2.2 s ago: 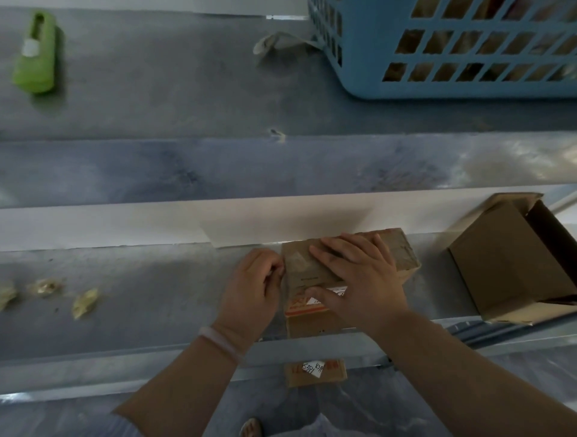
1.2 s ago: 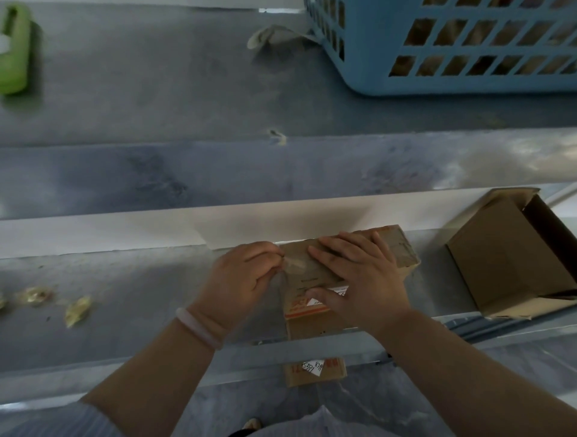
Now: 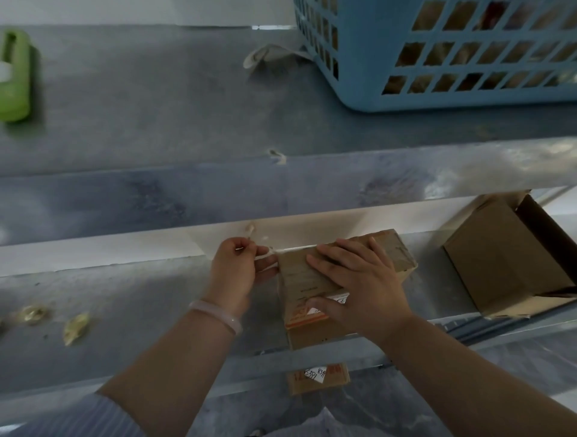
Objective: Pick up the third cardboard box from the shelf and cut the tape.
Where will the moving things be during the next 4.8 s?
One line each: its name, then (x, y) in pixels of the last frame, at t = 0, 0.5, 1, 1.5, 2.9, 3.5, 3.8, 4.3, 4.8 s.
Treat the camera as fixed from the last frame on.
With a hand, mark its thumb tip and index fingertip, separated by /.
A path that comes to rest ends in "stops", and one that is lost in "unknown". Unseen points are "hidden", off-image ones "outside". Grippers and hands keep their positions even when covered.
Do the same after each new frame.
crumpled piece of clear tape: (252, 238) hidden hidden hidden hidden hidden (311, 275) (301, 271) (301, 271)
left hand: (250, 244)/(253, 241) (251, 253)/(268, 256) (273, 255)/(275, 255) (275, 248)/(287, 242) (295, 278)/(296, 269) (304, 263)/(307, 259) (306, 275)/(306, 272) (289, 291)/(303, 276) (292, 285)/(300, 277)
right hand: (307, 298)/(310, 255) (310, 298)/(311, 256) (308, 299)/(311, 256) (309, 299)/(311, 257) (316, 291)/(312, 258) (315, 284)/(310, 258) (315, 276)/(312, 265) stops

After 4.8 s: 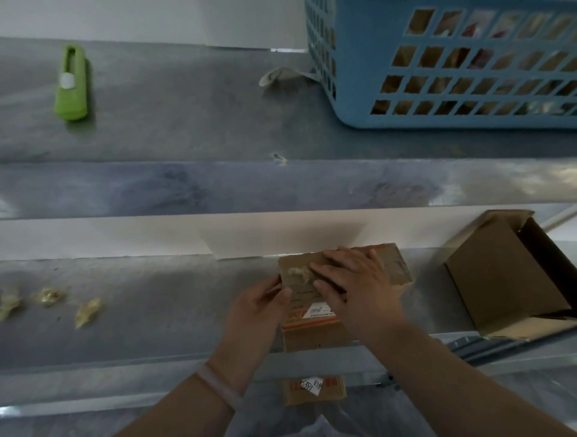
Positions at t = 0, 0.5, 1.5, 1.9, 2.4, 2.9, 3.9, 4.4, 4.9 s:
left hand: (292, 286)/(300, 279) (299, 278)/(314, 264) (365, 284)/(355, 255) (364, 285)/(356, 257) (364, 289)/(356, 259) (363, 291)/(357, 259) (365, 292)/(347, 253) (365, 297)/(353, 255) (357, 307)/(356, 262)
right hand: (317, 279)/(312, 263) (382, 280)/(397, 250) (390, 293)/(395, 295) (418, 281)/(419, 287) (407, 259)/(421, 246) (390, 253)/(391, 249) (392, 277)/(394, 275) (397, 270)/(387, 254) (392, 278)/(385, 275)

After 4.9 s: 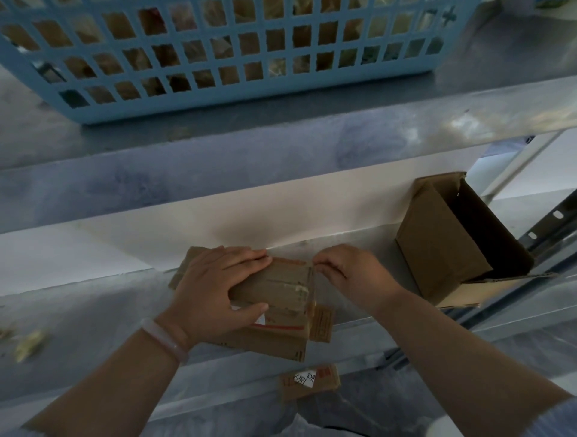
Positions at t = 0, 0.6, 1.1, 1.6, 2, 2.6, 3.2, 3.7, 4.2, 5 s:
left hand: (268, 302)/(271, 255) (275, 296)/(274, 251) (280, 290)/(272, 249) (280, 289)/(272, 248) (280, 290)/(271, 249) (281, 291)/(273, 250) (282, 287)/(272, 249) (282, 288)/(272, 247) (281, 290)/(264, 243) (271, 267)/(272, 259)
right hand: (318, 265)/(312, 263) (319, 257)/(316, 258) (325, 261)/(322, 263) (341, 256)/(342, 238) (316, 267)/(317, 271) (308, 269)/(311, 270) (308, 257)/(311, 252) (342, 269)/(341, 254) (281, 266)/(273, 254) (316, 274)/(311, 263)

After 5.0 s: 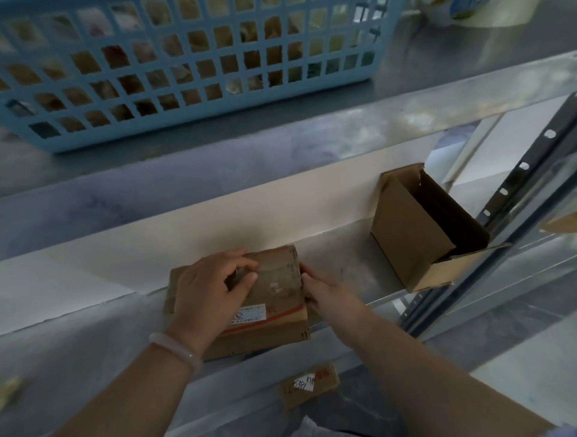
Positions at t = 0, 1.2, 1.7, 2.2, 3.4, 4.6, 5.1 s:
cardboard box with orange stripe and white label: (242, 302) (231, 303) (226, 303) (227, 305) (160, 300) (156, 310) (152, 310)
crumpled piece of clear tape: hidden hidden (191, 279) (191, 279) (186, 259) hidden hidden
left hand: (255, 272)/(255, 265) (207, 290)/(209, 266) (174, 294)/(184, 281) (180, 295)/(187, 282) (139, 288)/(139, 248) (177, 313)/(184, 246) (176, 310)/(186, 244)
right hand: (299, 274)/(293, 264) (255, 270)/(260, 271) (245, 274)/(241, 272) (224, 285)/(221, 272) (181, 299)/(190, 240) (213, 287)/(197, 265) (231, 288)/(221, 288)

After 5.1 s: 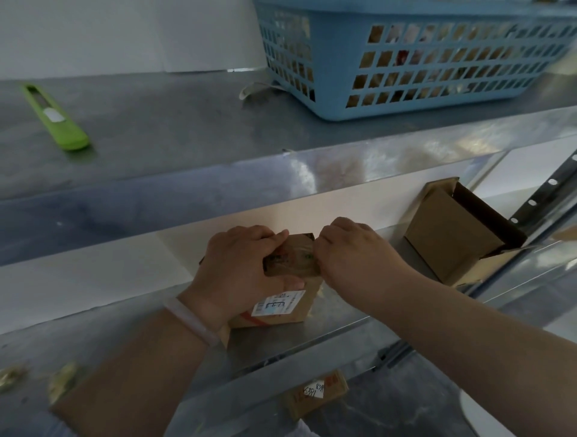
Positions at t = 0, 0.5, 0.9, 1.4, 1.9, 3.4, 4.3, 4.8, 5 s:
cardboard box with orange stripe and white label: (269, 284) (269, 284) (268, 285) (266, 282) (269, 284) (280, 298) (280, 299) (283, 301) (284, 305)
crumpled piece of clear tape: hidden hidden hidden hidden hidden (258, 291) (286, 273) (324, 247) (313, 260)
left hand: (304, 281)/(289, 228) (304, 283)/(286, 228) (303, 283)/(289, 228) (304, 281)/(286, 227) (307, 284)/(289, 229) (261, 325)/(243, 293) (257, 327)/(245, 293) stops
right hand: (339, 266)/(333, 265) (323, 256)/(323, 264) (313, 254)/(311, 250) (317, 248)/(319, 259) (301, 252)/(301, 256) (258, 292)/(257, 288) (276, 283)/(272, 257) (330, 230)/(322, 230) (319, 254)/(305, 248)

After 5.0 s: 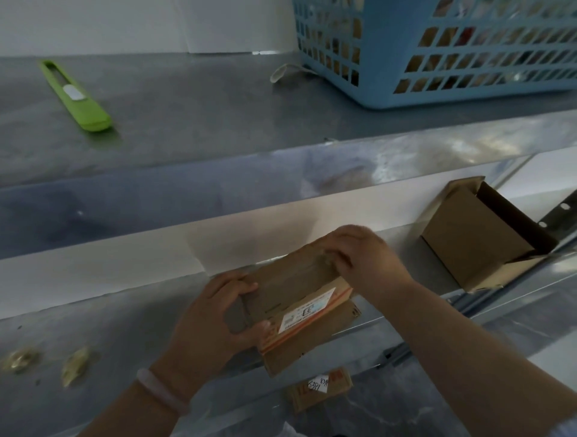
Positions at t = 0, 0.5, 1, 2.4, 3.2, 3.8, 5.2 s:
cardboard box with orange stripe and white label: (300, 303) (306, 304) (311, 296) (313, 299) (313, 299) (313, 299) (321, 298)
crumpled piece of clear tape: (330, 258) (340, 258) (371, 226) (361, 247) (381, 236) (348, 246) (359, 264)
left hand: (271, 326)/(259, 287) (299, 315)/(286, 274) (296, 310)/(287, 272) (296, 312)/(289, 276) (295, 315)/(289, 278) (298, 313)/(289, 277) (302, 301)/(291, 268)
right hand: (336, 251)/(322, 244) (330, 263)/(320, 249) (373, 227)/(368, 217) (360, 250)/(358, 242) (387, 231)/(386, 229) (353, 264)/(339, 253) (359, 264)/(361, 262)

